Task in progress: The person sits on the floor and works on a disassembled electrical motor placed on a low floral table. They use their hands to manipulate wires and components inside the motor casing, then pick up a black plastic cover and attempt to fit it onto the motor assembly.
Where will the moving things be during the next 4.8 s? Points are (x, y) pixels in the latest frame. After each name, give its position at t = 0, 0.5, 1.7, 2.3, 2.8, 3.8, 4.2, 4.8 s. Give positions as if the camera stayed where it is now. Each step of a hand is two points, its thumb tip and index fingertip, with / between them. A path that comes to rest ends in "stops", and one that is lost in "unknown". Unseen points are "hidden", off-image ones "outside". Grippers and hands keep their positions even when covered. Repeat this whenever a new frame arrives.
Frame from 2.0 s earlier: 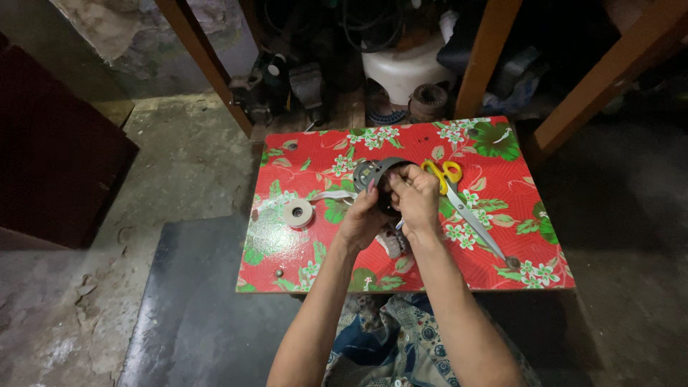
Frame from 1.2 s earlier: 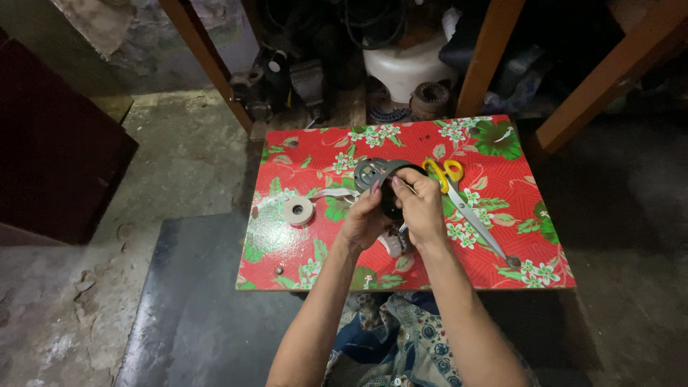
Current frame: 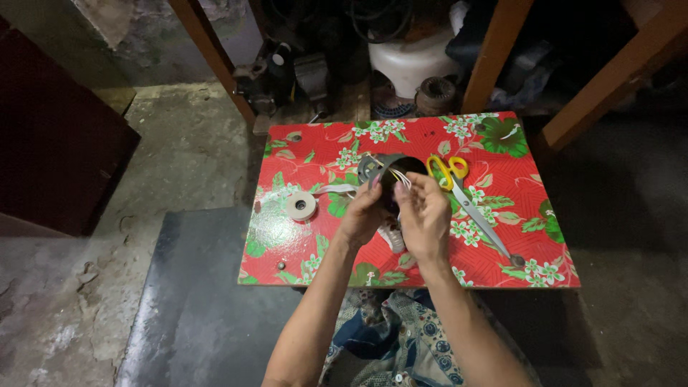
dark grey cup-shaped motor casing: (398, 181) (385, 177) (363, 193) (366, 199) (366, 200) (342, 193) (348, 193) (350, 190)
stator with white windings and lead wires: (392, 238) (392, 238) (392, 238) (392, 238) (392, 238) (385, 224) (386, 230) (386, 230)
left hand: (377, 184)/(396, 174) (372, 187)/(382, 173) (362, 198)/(358, 160) (375, 221)/(367, 169) (380, 214)/(367, 170) (358, 207)/(338, 168) (353, 204)/(342, 165) (352, 208)/(342, 160)
right hand: (400, 186)/(405, 175) (385, 194)/(401, 173) (375, 192)/(375, 185) (374, 195)/(370, 194) (382, 206)/(379, 204) (385, 241)/(385, 198) (364, 213)/(368, 189) (357, 205)/(357, 194)

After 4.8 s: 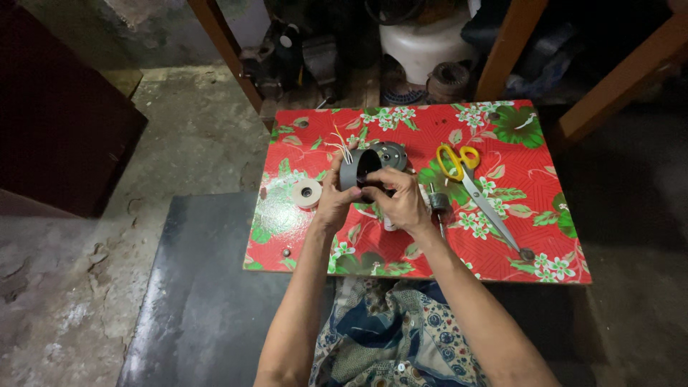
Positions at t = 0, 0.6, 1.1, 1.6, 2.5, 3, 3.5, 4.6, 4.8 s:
dark grey cup-shaped motor casing: (359, 175) (364, 181) (369, 182) (370, 184) (375, 190) stops
stator with white windings and lead wires: (388, 219) (388, 219) (388, 219) (388, 219) (388, 219) (407, 203) stops
left hand: (361, 193)/(352, 144) (374, 204)/(360, 154) (381, 209)/(367, 152) (386, 211)/(370, 155) (392, 215)/(369, 165) (392, 213)/(367, 168) (397, 215)/(375, 176) (378, 188)/(381, 168) (377, 190)/(378, 170)
right hand: (366, 191)/(366, 180) (373, 180)/(372, 176) (384, 186)/(376, 180) (381, 183)/(376, 176) (391, 189)/(391, 172) (409, 237)/(403, 175) (409, 229)/(405, 179) (400, 228)/(413, 172) (401, 230)/(412, 173)

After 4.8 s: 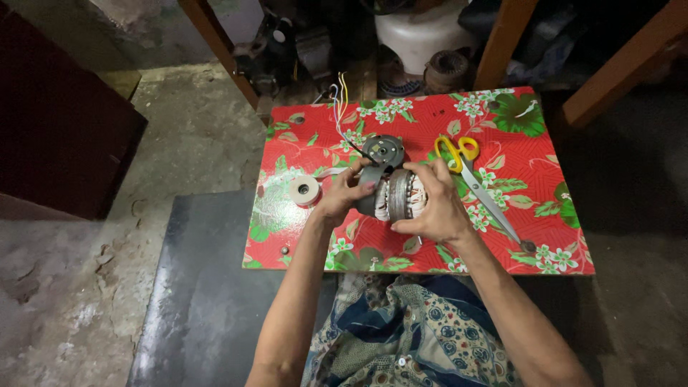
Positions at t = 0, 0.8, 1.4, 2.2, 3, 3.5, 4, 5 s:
stator with white windings and lead wires: (400, 196) (399, 193) (399, 197) (406, 193) (410, 189) (414, 189) (407, 183) (403, 200)
left hand: (372, 185)/(373, 164) (363, 192)/(366, 160) (364, 193)/(371, 163) (379, 204)/(378, 164) (393, 215)/(385, 167) (404, 217)/(387, 161) (393, 222)/(381, 150) (381, 200)/(392, 162)
right hand: (396, 226)/(406, 167) (401, 222)/(408, 163) (401, 225)/(405, 165) (400, 224)/(414, 164) (410, 181)/(417, 176) (409, 178)/(415, 177) (391, 195)/(424, 166) (384, 227)/(414, 169)

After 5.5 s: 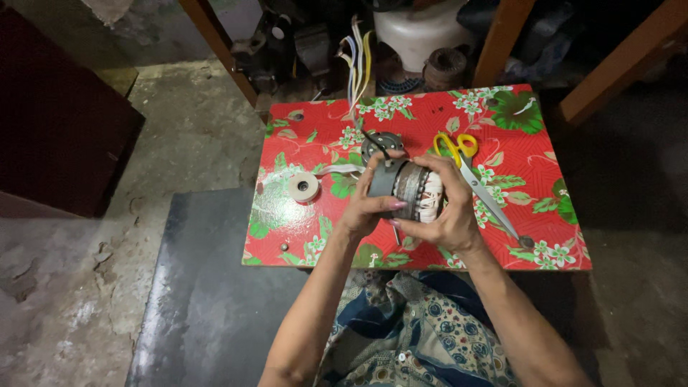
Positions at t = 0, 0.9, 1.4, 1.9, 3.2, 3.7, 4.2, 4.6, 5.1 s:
dark grey cup-shaped motor casing: (384, 187) (388, 188) (386, 195) (389, 193) (386, 194) (379, 194) (382, 184) (387, 188) (409, 166)
stator with white windings and lead wires: (416, 192) (419, 200) (418, 206) (422, 204) (414, 197) (404, 191) (400, 187) (402, 189) (401, 196)
left hand: (399, 207)/(396, 155) (397, 207)/(402, 157) (397, 224)/(406, 164) (400, 223)/(408, 165) (400, 206)/(407, 173) (386, 183)/(389, 169) (401, 185)/(397, 181) (382, 172)/(386, 167) (372, 177)/(385, 164)
right hand: (396, 220)/(419, 161) (401, 227)/(420, 167) (401, 236)/(423, 172) (402, 234)/(427, 167) (394, 225)/(414, 166) (391, 218)/(405, 164) (389, 212)/(405, 156) (391, 218)/(402, 151) (455, 154)/(422, 160)

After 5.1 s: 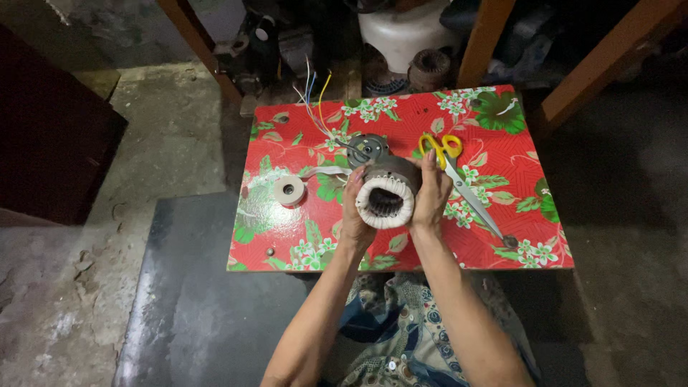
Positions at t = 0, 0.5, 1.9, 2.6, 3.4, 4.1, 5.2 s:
dark grey cup-shaped motor casing: (393, 168) (394, 165) (370, 215) (371, 214) stops
stator with white windings and lead wires: (386, 198) (388, 188) (371, 201) (372, 195) (368, 193) stops
grey metal rotor with shaft: hidden hidden (413, 186) (366, 201) (359, 198) (359, 194) (356, 192)
left hand: (356, 180)/(370, 166) (361, 168)/(370, 162) (345, 185)/(352, 185) (348, 182)/(356, 185) (343, 179)/(355, 184) (343, 174)/(355, 185) (343, 172)/(356, 184)
right hand: (437, 155)/(406, 162) (429, 146)/(404, 159) (443, 198)/(447, 196) (391, 199)/(395, 199) (377, 195)/(373, 196) (366, 187)/(367, 176) (385, 148)/(366, 166)

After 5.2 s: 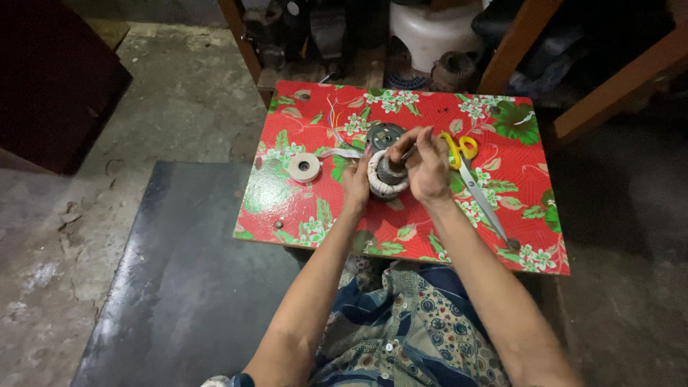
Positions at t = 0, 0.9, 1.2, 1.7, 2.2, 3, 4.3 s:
right hand: (430, 130)/(404, 146) (438, 127)/(411, 157) (427, 130)/(407, 161) (424, 134)/(405, 163) (419, 134)/(402, 166) (400, 170)/(399, 166) (399, 170)/(402, 163)

